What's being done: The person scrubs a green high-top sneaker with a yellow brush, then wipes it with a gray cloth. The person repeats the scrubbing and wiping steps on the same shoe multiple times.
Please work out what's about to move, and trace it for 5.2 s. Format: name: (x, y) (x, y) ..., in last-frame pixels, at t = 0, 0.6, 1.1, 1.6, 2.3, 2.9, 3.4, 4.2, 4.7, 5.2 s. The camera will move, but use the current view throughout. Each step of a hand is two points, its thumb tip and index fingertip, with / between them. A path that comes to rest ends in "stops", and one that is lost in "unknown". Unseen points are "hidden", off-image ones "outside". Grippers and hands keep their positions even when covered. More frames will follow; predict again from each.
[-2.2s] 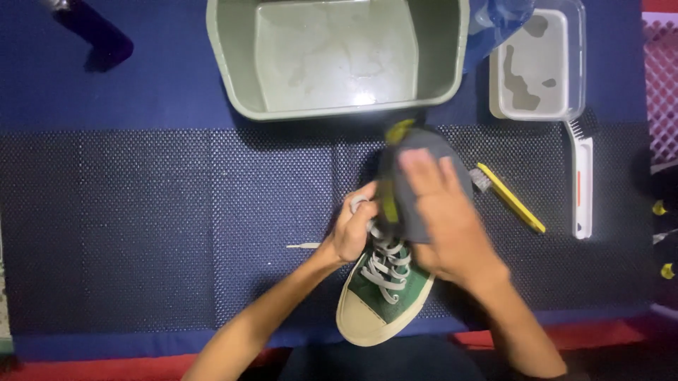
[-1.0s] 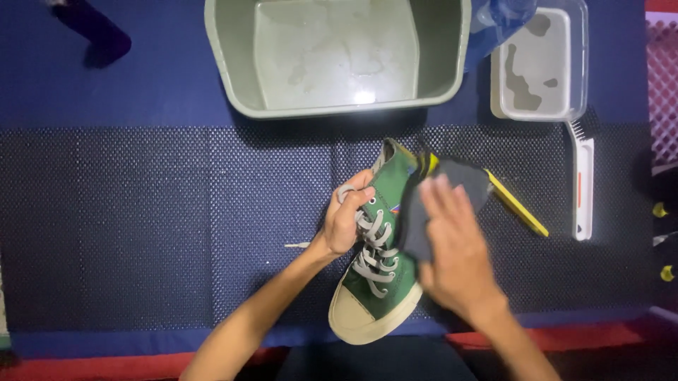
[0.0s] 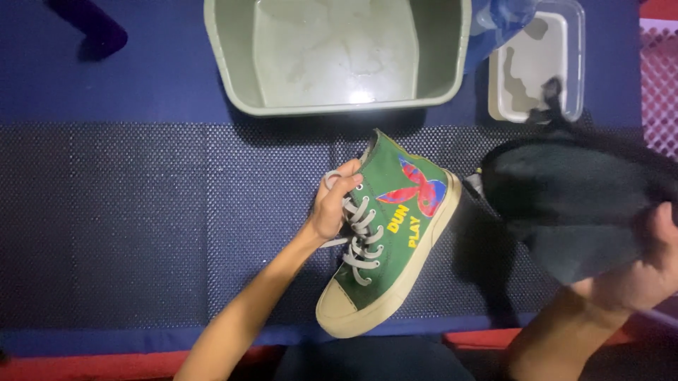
gray cloth: (577, 201) (530, 242) (256, 216) stops
yellow brush: (509, 201) (509, 201) (509, 201) (570, 145) (564, 131) (558, 119) (437, 201) (434, 199) (442, 207) (433, 208)
left hand: (360, 176)/(362, 186) (373, 190)/(399, 175) (365, 180)/(380, 165) (361, 177)/(373, 181) (364, 178)/(363, 194) (364, 179)/(353, 197) stops
right hand: (665, 210)/(649, 165) (593, 235)/(598, 222) (497, 195)/(505, 174) (574, 155)/(575, 148) unknown

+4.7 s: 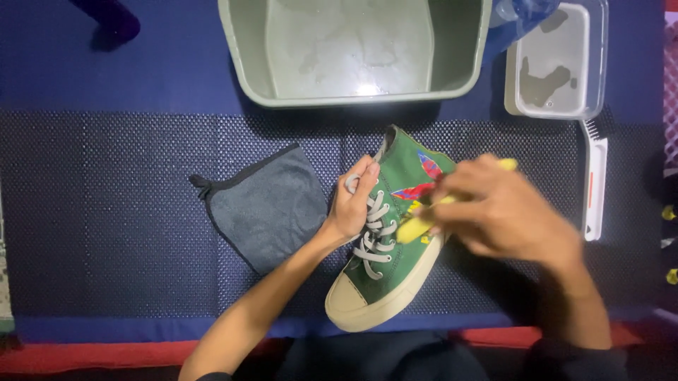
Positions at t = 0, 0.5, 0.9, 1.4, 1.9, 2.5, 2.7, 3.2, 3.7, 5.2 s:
yellow brush: (456, 200) (447, 201) (470, 196) (467, 205) (466, 209) (471, 218) (473, 215) (442, 230) (450, 217) (469, 222)
right hand: (430, 226)/(418, 218) (418, 228)/(424, 222) (440, 231)/(431, 226) (448, 227)/(441, 220) (448, 232)/(440, 228) (452, 248)/(451, 238) (451, 252)/(451, 241) (432, 255)/(416, 244) (424, 246)/(409, 238) (441, 261)/(429, 249)

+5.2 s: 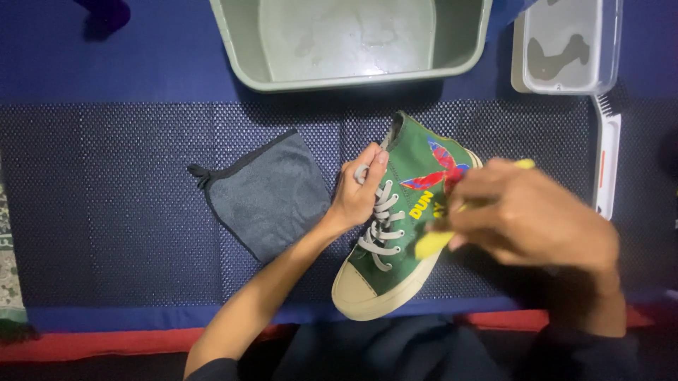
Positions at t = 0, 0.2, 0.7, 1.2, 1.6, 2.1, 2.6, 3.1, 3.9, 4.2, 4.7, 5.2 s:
yellow brush: (472, 207) (473, 213) (506, 181) (500, 166) (507, 183) (517, 177) (510, 180) (498, 171) (509, 161) (498, 163) (485, 170) (466, 187)
right hand: (444, 248)/(432, 236) (450, 246)/(436, 238) (477, 214)/(465, 208) (477, 197)/(460, 188) (482, 210)/(476, 198) (484, 220)/(473, 210) (477, 221)/(466, 208) (480, 187)/(470, 179) (478, 189)/(464, 178) (481, 186)/(468, 175) (472, 190)/(458, 182) (455, 207)/(445, 202)

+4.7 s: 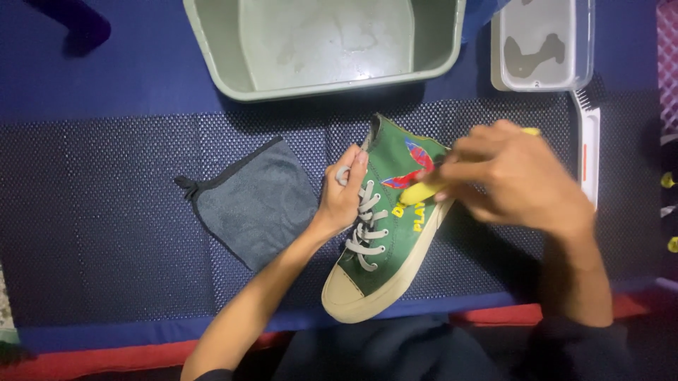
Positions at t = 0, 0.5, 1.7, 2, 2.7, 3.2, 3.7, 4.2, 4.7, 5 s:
yellow brush: (468, 166) (449, 184) (433, 204) (426, 212) (431, 208) (420, 221) (420, 233) (429, 226) (430, 203) (433, 211)
right hand: (456, 187)/(442, 180) (440, 205)/(429, 200) (419, 224)/(393, 216) (416, 234)/(386, 226) (400, 239)/(382, 230) (407, 244)/(382, 233) (403, 259)/(388, 247) (409, 258)/(392, 246) (405, 235)/(389, 228) (418, 228)/(400, 224)

